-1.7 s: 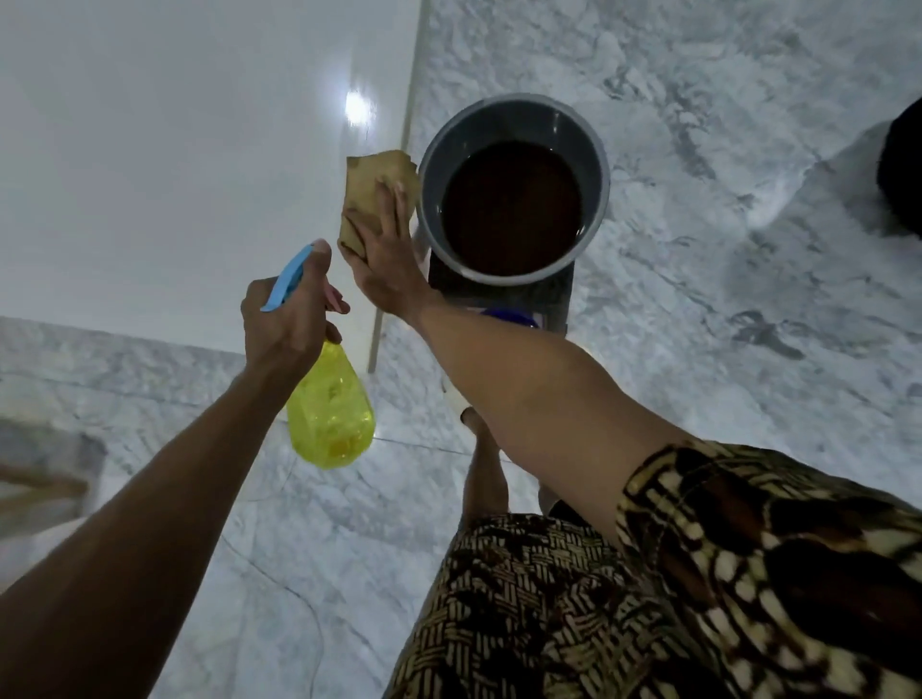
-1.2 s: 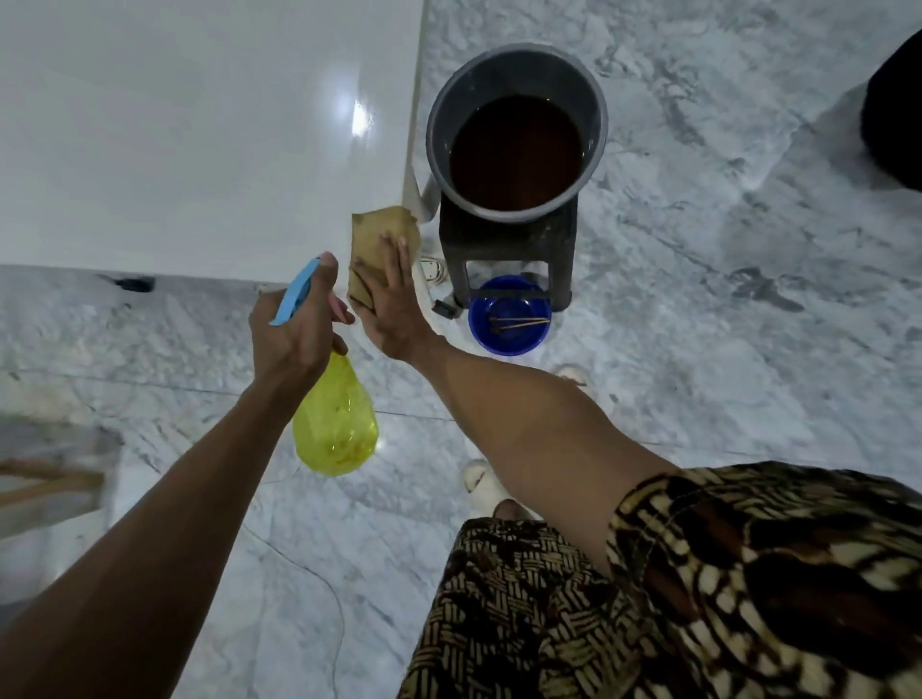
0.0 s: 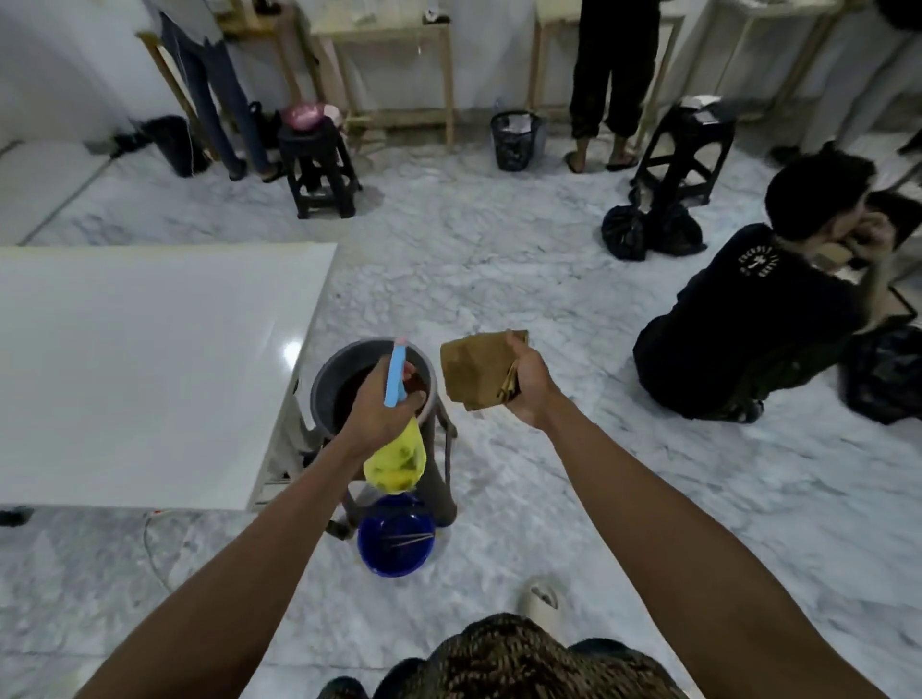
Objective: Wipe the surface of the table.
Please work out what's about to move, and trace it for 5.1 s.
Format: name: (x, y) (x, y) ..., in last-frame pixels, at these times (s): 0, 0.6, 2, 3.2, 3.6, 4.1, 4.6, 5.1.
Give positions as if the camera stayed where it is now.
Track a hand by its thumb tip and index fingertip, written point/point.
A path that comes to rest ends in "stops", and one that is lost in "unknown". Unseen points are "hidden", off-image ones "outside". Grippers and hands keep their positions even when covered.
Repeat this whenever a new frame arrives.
yellow spray bottle with blue head: (395, 429) (452, 300) (313, 152) (99, 168) (4, 182) outside outside outside
folded tan cloth: (481, 369) (496, 252) (298, 131) (63, 157) outside outside outside outside
left hand: (419, 397)/(411, 374) (455, 268)/(460, 263) (303, 140)/(305, 142) (76, 168)/(77, 165) outside outside outside outside
right hand: (507, 337)/(475, 349) (517, 225)/(491, 239) (288, 111)/(290, 133) (49, 143)/(52, 159) outside outside outside outside

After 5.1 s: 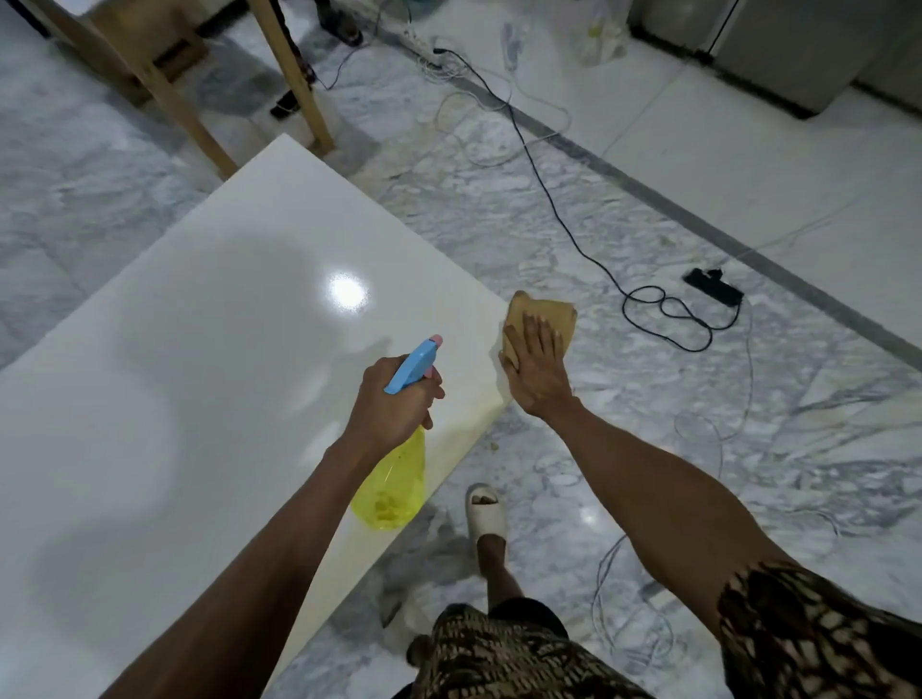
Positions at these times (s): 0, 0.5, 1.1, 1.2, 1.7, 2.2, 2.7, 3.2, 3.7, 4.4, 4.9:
yellow spray bottle with blue head: (396, 453) (347, 538) outside outside outside outside outside outside outside outside outside
folded tan cloth: (539, 330) (485, 398) (366, 532) (339, 560) (282, 616) outside outside outside outside outside outside
left hand: (429, 390)/(438, 381) (371, 460)/(387, 440) outside outside outside outside outside outside outside outside outside
right hand: (503, 352)/(509, 338) (455, 440)/(457, 402) (333, 580)/(339, 530) (305, 609)/(314, 555) (247, 671)/(265, 610) outside outside outside outside outside outside

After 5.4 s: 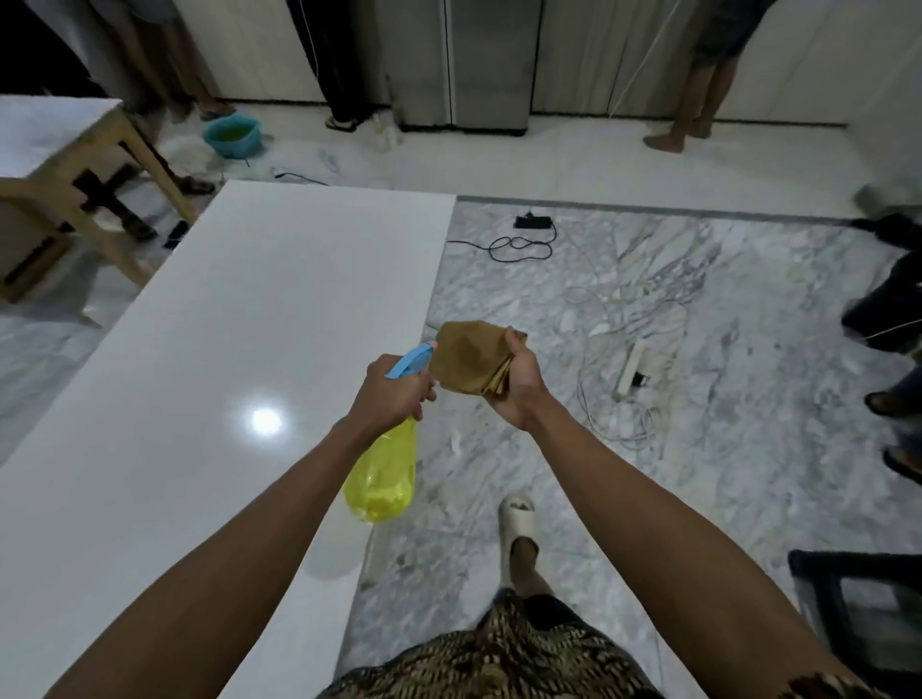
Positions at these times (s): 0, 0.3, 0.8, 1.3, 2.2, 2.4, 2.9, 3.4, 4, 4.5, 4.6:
yellow spray bottle with blue head: (388, 448) (426, 331) (421, 248) (426, 213) (421, 217) (417, 233) (389, 304) (375, 363) (380, 473) (305, 627) (289, 673)
folded tan cloth: (475, 357) (487, 253) (470, 220) (484, 174) (446, 197) (443, 210) (426, 264) (413, 309) (393, 385) (362, 502) (353, 535)
left hand: (420, 380)/(437, 374) (449, 281)/(463, 279) (438, 201)/(445, 193) (434, 186)/(441, 179) (426, 188)/(423, 182) (423, 200)/(418, 198) (398, 271)/(403, 264) (382, 333)/(391, 321) (374, 426)/(385, 426) (318, 568)/(326, 550) (305, 607)/(318, 588)
right hand: (510, 332)/(475, 341) (513, 228)/(483, 242) (478, 203)/(465, 213) (477, 173)/(482, 177) (437, 207)/(435, 204) (434, 230)/(432, 216) (416, 290)/(414, 272) (401, 340)/(399, 317) (382, 428)/(377, 398) (346, 556)/(345, 515) (333, 594)/(333, 549)

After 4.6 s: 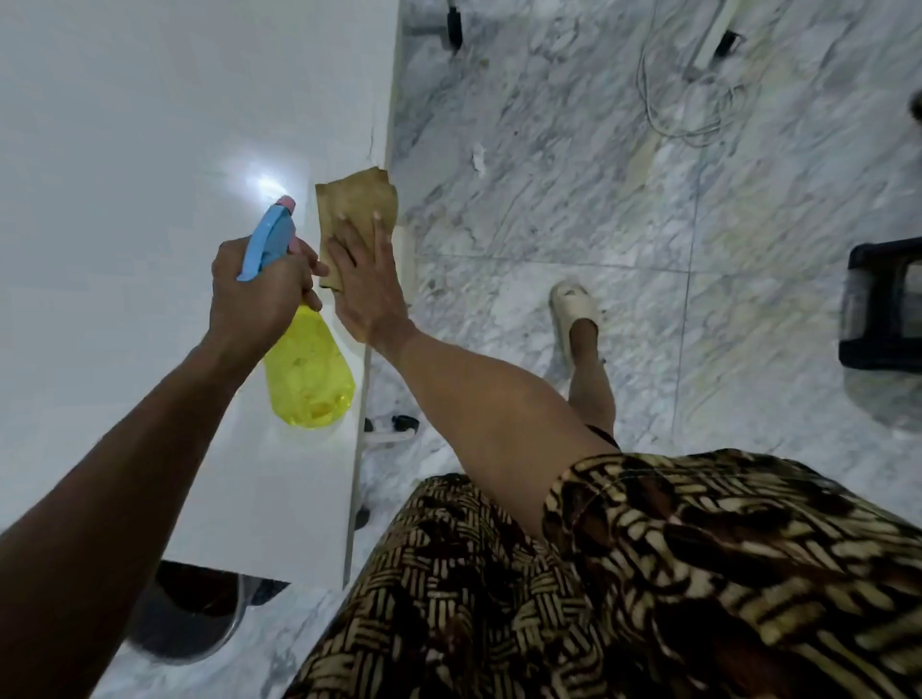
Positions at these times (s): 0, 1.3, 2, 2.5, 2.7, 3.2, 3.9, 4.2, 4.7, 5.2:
yellow spray bottle with blue head: (301, 336) outside outside outside outside outside outside outside outside outside
folded tan cloth: (356, 222) (321, 601) outside outside (0, 686) outside outside outside outside outside
left hand: (301, 273)/(313, 256) outside outside outside outside outside outside outside outside outside
right hand: (345, 282)/(337, 241) (310, 662)/(311, 608) outside outside outside/(10, 657) outside outside outside outside outside/(6, 438)

